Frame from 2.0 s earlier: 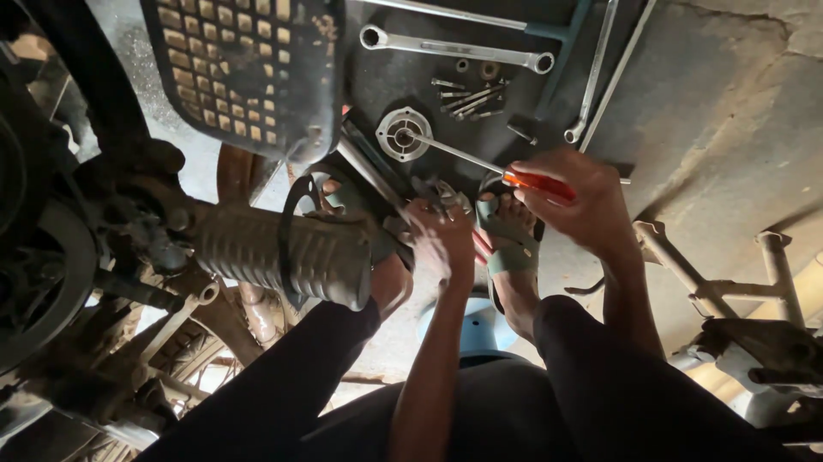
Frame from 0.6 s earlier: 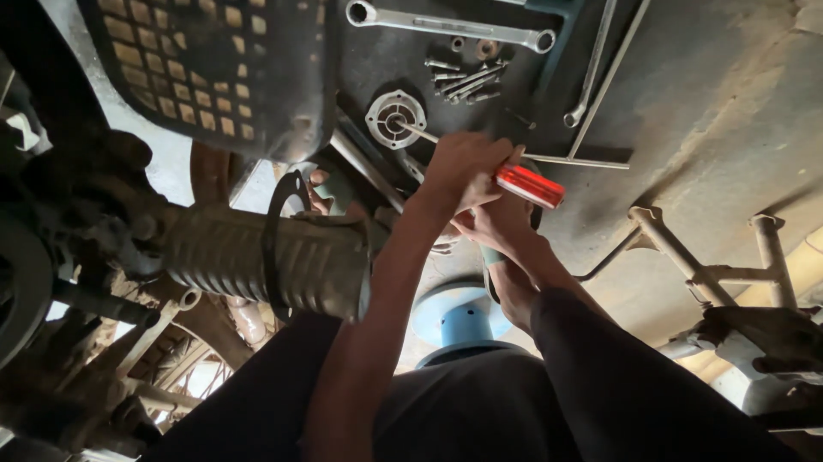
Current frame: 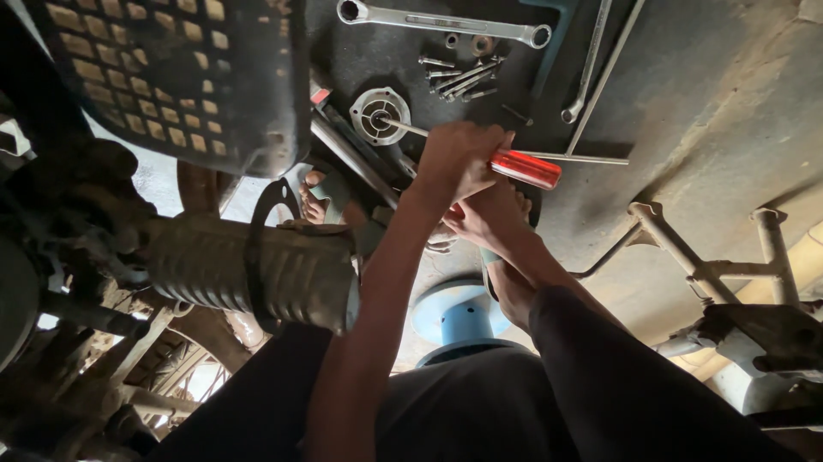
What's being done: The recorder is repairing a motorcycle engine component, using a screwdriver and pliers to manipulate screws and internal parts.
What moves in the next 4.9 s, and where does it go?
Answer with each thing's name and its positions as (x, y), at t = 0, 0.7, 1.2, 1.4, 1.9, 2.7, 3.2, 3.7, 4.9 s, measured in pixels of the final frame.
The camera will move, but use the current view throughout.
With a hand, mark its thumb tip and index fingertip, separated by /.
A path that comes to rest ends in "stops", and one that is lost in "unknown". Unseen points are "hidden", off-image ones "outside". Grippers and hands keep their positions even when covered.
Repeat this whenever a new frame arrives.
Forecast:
long screwdriver with red handle: (484, 157) (471, 151) (470, 129) (469, 127) (457, 103) (458, 92) (445, 107) (457, 117) (453, 124)
red-handled pliers: hidden (463, 211) (524, 215) (536, 210) (538, 169) (566, 143) (606, 179) (590, 136) (554, 146)
left hand: (506, 161)/(496, 144) (489, 154)/(486, 138) (488, 130)/(484, 121) (495, 127)/(488, 122) (476, 99)/(473, 92) (475, 93)/(474, 79) (454, 105)/(454, 92) (476, 125)/(470, 114) (478, 129)/(470, 118)
right hand: (445, 211)/(456, 195) (457, 210)/(459, 192) (526, 227)/(507, 209) (525, 208)/(518, 194) (520, 178)/(520, 151) (539, 161)/(554, 131) (561, 179)/(571, 179) (553, 151)/(565, 147) (528, 166)/(538, 159)

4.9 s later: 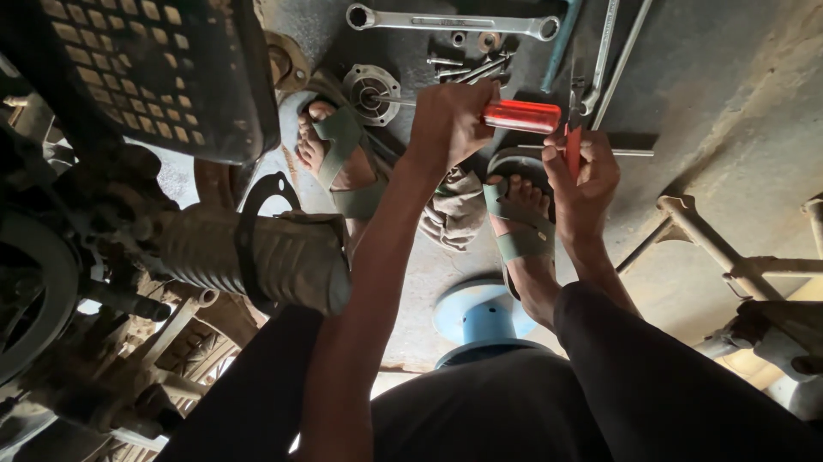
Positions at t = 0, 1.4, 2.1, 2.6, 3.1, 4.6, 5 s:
long screwdriver with red handle: (473, 110) (472, 110) (471, 108) (466, 106) (455, 120) (462, 115) (462, 115)
red-handled pliers: (575, 126) (674, 115) (593, 153) (611, 158) (690, 129) (738, 171) (754, 185)
left hand: (498, 114)/(489, 103) (493, 116)/(484, 102) (491, 114)/(485, 104) (481, 110)/(477, 100) (479, 128)/(472, 112) (479, 118)/(472, 106) (477, 115)/(470, 104)
right hand: (550, 149)/(561, 142) (627, 138)/(701, 97) (562, 158)/(615, 120) (579, 155)/(596, 152) (627, 149)/(674, 119) (511, 174)/(532, 158) (593, 177)/(589, 155)

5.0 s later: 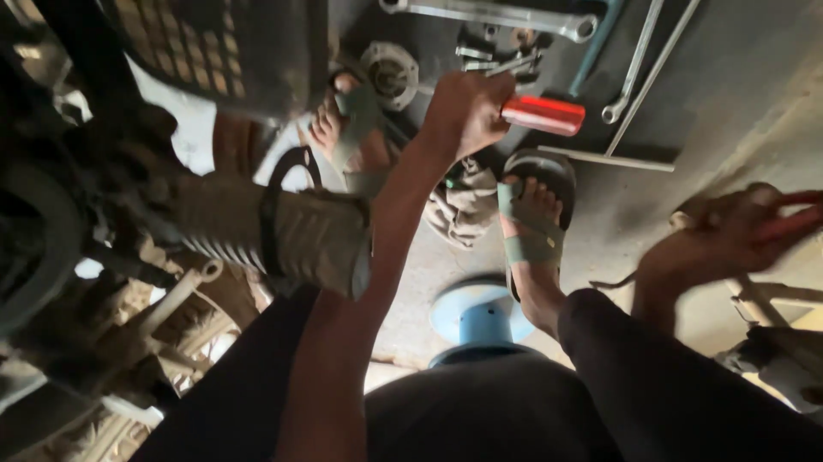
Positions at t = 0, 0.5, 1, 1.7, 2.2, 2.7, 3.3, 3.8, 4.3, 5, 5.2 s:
long screwdriver with red handle: (494, 107) (490, 118) (494, 112) (496, 117) (487, 124) (475, 125) (511, 120) (497, 90) (485, 90) (477, 92) (474, 91)
red-handled pliers: (797, 216) (753, 146) (689, 156) (617, 181) (585, 186) (791, 237) (764, 169) (735, 144) (581, 142) (783, 138) (573, 144)
left hand: (509, 109)/(504, 96) (507, 126)/(502, 105) (509, 121)/(502, 102) (508, 133)/(508, 110) (506, 131)/(505, 109) (489, 136)/(485, 119) (521, 133)/(514, 107) (518, 96)/(505, 80) (506, 99)/(500, 83) (495, 102)/(486, 88) (494, 105)/(484, 88)
right hand: (623, 187)/(621, 163) (692, 156)/(740, 139) (627, 170)/(667, 145) (616, 196)/(625, 174) (541, 175)/(557, 165) (529, 178)/(549, 173) (682, 181)/(762, 155) (654, 165)/(726, 129) (579, 168)/(608, 152) (700, 144)/(766, 122) (562, 168)/(584, 168)

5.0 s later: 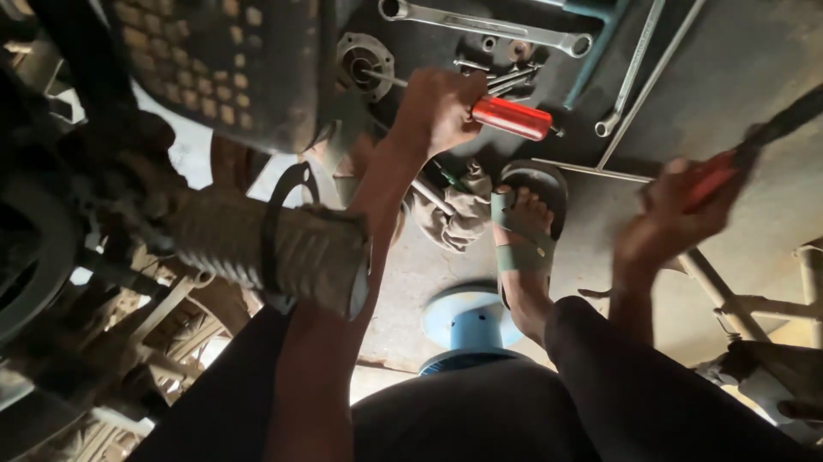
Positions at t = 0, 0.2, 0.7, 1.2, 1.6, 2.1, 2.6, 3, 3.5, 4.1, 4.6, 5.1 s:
long screwdriver with red handle: (463, 105) (461, 103) (452, 116) (486, 151) (480, 176) (494, 167) (482, 444) hidden hidden hidden hidden hidden
red-handled pliers: (736, 160) (551, 158) (708, 151) (659, 162) (657, 146) (657, 146) (657, 146) (657, 146) (657, 146) hidden hidden hidden
round silver ribbed cover: (361, 68) (361, 68) (361, 68) (361, 68) (361, 68) (394, 239) hidden hidden hidden hidden hidden hidden
left hand: (481, 116)/(473, 102) (480, 118)/(471, 101) (466, 128)/(459, 111) (513, 152)/(502, 141) (502, 172)/(494, 165) (483, 196)/(477, 180) (472, 256)/(479, 235) unknown
right hand: (664, 162)/(721, 145) (541, 180)/(562, 181) (631, 162)/(687, 145) (614, 166)/(665, 148) (553, 134)/(571, 109) (358, 121)/(316, 67) unknown

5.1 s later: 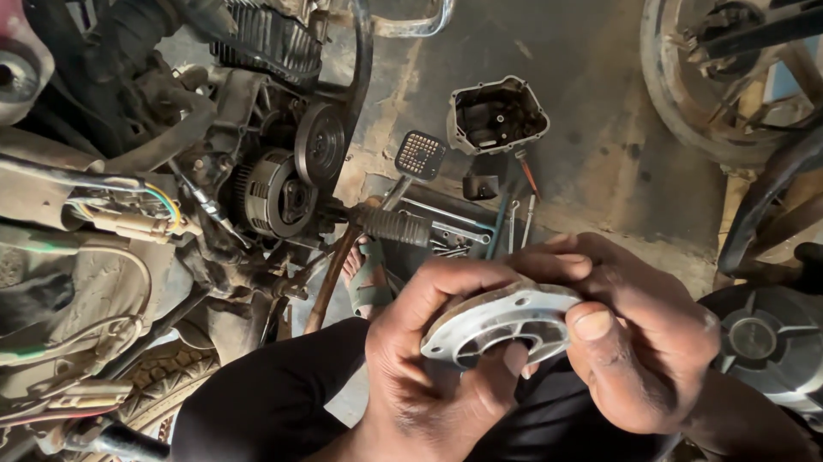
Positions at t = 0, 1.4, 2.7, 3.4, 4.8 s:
round silver ribbed cover: (502, 332) (489, 308) (470, 304) (462, 297) (471, 276)
left hand: (531, 347)/(518, 281) (504, 324)/(497, 283) (496, 321)/(486, 279) (475, 313)/(480, 269) (474, 288)/(442, 253)
right hand: (599, 319)/(553, 287) (554, 290)/(537, 273) (547, 289)/(529, 273) (523, 286)/(512, 260) (548, 259)/(524, 245)

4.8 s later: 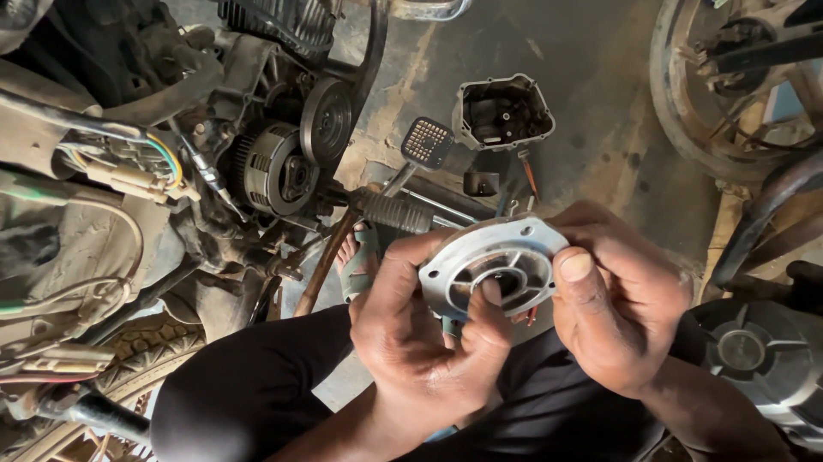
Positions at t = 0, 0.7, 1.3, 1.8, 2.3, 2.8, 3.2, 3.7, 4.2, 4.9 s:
round silver ribbed cover: (495, 273) (475, 253) (492, 230) (508, 237) (518, 256) (512, 265) (510, 250) (495, 240) (500, 225) (513, 235)
left hand: (492, 287)/(462, 248) (466, 254)/(438, 200) (483, 247)/(462, 203) (480, 258)/(466, 209) (496, 277)/(484, 212) (520, 286)/(518, 260) (506, 275)/(493, 238) (487, 257)/(479, 228) (495, 267)/(487, 225) (490, 283)/(488, 247)
right hand: (571, 261)/(542, 246) (544, 242)/(523, 231) (504, 252)/(516, 181) (516, 252)/(524, 183) (531, 277)/(543, 205) (550, 289)/(554, 215) (537, 264)/(553, 203) (523, 256)/(541, 203) (526, 241)/(543, 186) (519, 246)/(523, 193)

